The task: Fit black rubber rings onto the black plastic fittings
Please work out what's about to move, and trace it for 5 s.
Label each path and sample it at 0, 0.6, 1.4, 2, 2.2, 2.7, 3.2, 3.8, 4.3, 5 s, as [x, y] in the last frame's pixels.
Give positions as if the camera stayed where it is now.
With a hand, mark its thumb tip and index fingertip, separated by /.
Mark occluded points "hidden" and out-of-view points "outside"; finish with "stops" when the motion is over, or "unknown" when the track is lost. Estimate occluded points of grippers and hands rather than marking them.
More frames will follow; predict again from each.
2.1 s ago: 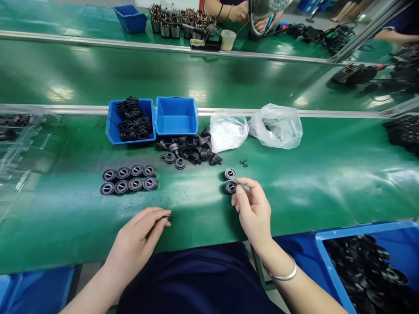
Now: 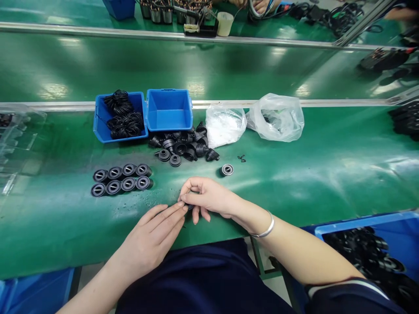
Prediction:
round black plastic fitting: [188, 205] [189, 200] [187, 207] [188, 208] [188, 209] [190, 205] [187, 205] [186, 205] [185, 205] [155, 171]
left hand: [171, 230]/[186, 222] [171, 230]/[188, 220] [176, 236]/[191, 230] [177, 241]/[191, 231] [178, 240]/[192, 231] [180, 238]/[192, 229] [177, 237]/[191, 229] [174, 238]/[192, 227] [174, 236]/[188, 229] [159, 196]/[166, 189]
right hand: [179, 199]/[183, 199] [194, 196]/[185, 191] [185, 196]/[181, 199] [185, 198]/[180, 197] [185, 198]/[179, 198] [194, 201]/[180, 194] [187, 193]/[181, 196] [185, 195]/[180, 197] [186, 196]/[179, 197] [203, 210]/[196, 204]

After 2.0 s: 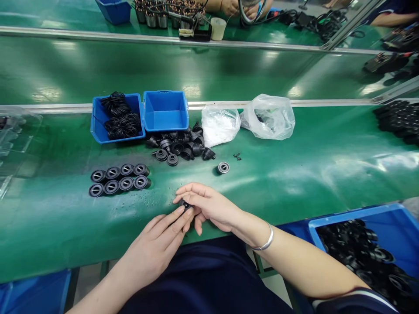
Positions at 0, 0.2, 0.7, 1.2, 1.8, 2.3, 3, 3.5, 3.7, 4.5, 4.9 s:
round black plastic fitting: [185, 205] [185, 206] [187, 202] [184, 203] [184, 202] [182, 203] [152, 171] stops
round black plastic fitting: [223, 167] [223, 167] [223, 167] [223, 167] [223, 167] [223, 167] [223, 167] [207, 180] [185, 199] [178, 201] [179, 198]
left hand: [175, 239]/[189, 228] [176, 237]/[190, 228] [178, 236]/[190, 226] [175, 235]/[189, 226] [173, 236]/[190, 224] [172, 234]/[186, 227] [156, 194]/[164, 188] [168, 213]/[178, 206] [173, 212]/[182, 207] [165, 223]/[172, 217] [170, 230]/[180, 221]
right hand: [182, 195]/[177, 195] [182, 196]/[176, 196] [191, 198]/[178, 192] [184, 190]/[178, 194] [183, 192]/[177, 195] [183, 193]/[177, 195] [200, 207]/[193, 200] [216, 185]/[211, 175] [199, 199]/[194, 187] [180, 196]/[187, 202] [180, 194]/[184, 196]

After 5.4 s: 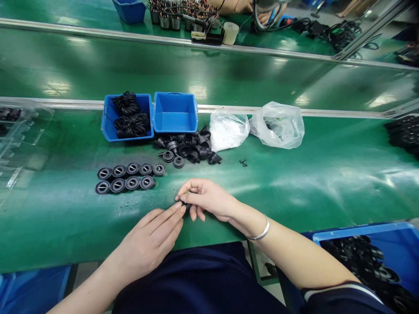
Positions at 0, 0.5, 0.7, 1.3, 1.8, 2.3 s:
left hand: [173, 235]/[184, 224] [176, 236]/[187, 221] [181, 237]/[191, 222] [179, 237]/[192, 225] stops
right hand: [178, 197]/[179, 198] [193, 202]/[183, 193] [191, 197]/[180, 195] [189, 196]/[180, 197] stops

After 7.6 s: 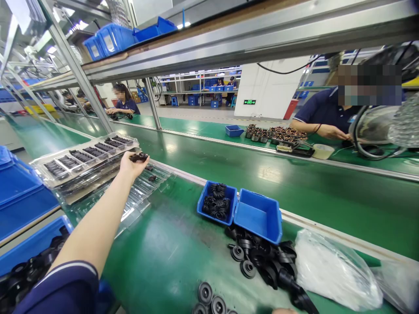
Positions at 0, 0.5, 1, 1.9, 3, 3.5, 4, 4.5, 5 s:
bunch of dark spiral inserts: [138, 157] [131, 184] [145, 223] [253, 292] [253, 273] [252, 272] [244, 274] [248, 275] [244, 276]
left hand: [146, 150]/[146, 150] [126, 182]/[130, 175] [148, 223]/[149, 213] [265, 313]/[278, 272] [243, 247]/[267, 272] [243, 246]/[265, 269] [256, 284]/[255, 262] [265, 294]/[260, 270] [265, 295]/[262, 275]

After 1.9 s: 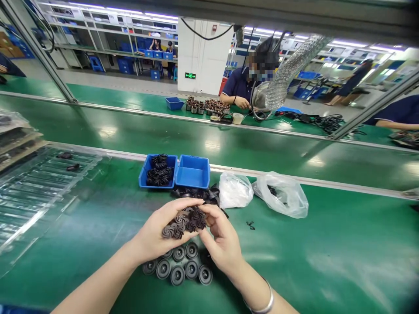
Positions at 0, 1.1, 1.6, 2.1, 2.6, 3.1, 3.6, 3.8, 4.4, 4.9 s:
bunch of dark spiral inserts: [184, 223] [186, 212] [185, 212] [179, 215] [182, 215] [179, 217] [178, 214] [180, 210] [178, 211] [182, 220]
dark spiral insert: hidden hidden hidden hidden hidden hidden hidden [217, 226] [212, 255] [208, 250]
left hand: [192, 231]/[198, 202] [179, 197]/[197, 207] [178, 197]/[195, 206] [187, 217]/[187, 204] [193, 220]/[191, 208] [193, 221]/[192, 210] [188, 211]/[189, 204] [184, 202]/[185, 197] [186, 207]/[188, 200] [193, 225]/[194, 214]
right hand: [201, 227]/[199, 209] [208, 214]/[200, 208] [206, 221]/[199, 207] [198, 225]/[195, 206] [193, 225]/[195, 211] [193, 227]/[197, 222] [199, 222]/[201, 214] [216, 234]/[217, 229] [210, 260]/[201, 249] [195, 240]/[198, 212]

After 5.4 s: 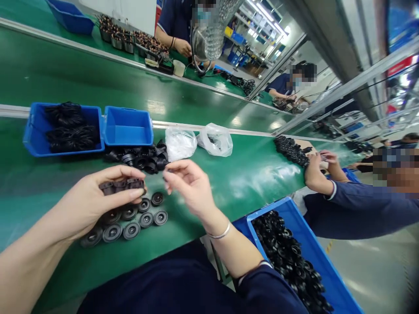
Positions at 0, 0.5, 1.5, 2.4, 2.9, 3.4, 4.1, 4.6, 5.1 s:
bunch of dark spiral inserts: [123, 186] [119, 179] [124, 185] [111, 177] [115, 179] [112, 179] [108, 180] hidden hidden
dark spiral insert: [168, 174] [161, 217] [158, 210] [158, 210] [158, 210] [158, 210] hidden hidden hidden
dark spiral insert: hidden hidden hidden hidden hidden [142, 199] [141, 223] hidden hidden
left hand: [143, 191]/[142, 176] [135, 178]/[139, 170] [140, 185]/[144, 176] [128, 173]/[130, 167] [131, 178]/[133, 171] [133, 181]/[132, 174] [131, 177]/[132, 169] unknown
right hand: [163, 181]/[165, 173] [163, 224]/[150, 217] [156, 219]/[154, 184] [145, 209]/[131, 206] [137, 205]/[139, 175] [150, 200]/[143, 198] [142, 229]/[135, 221] [142, 209]/[147, 176] [135, 196]/[136, 182]

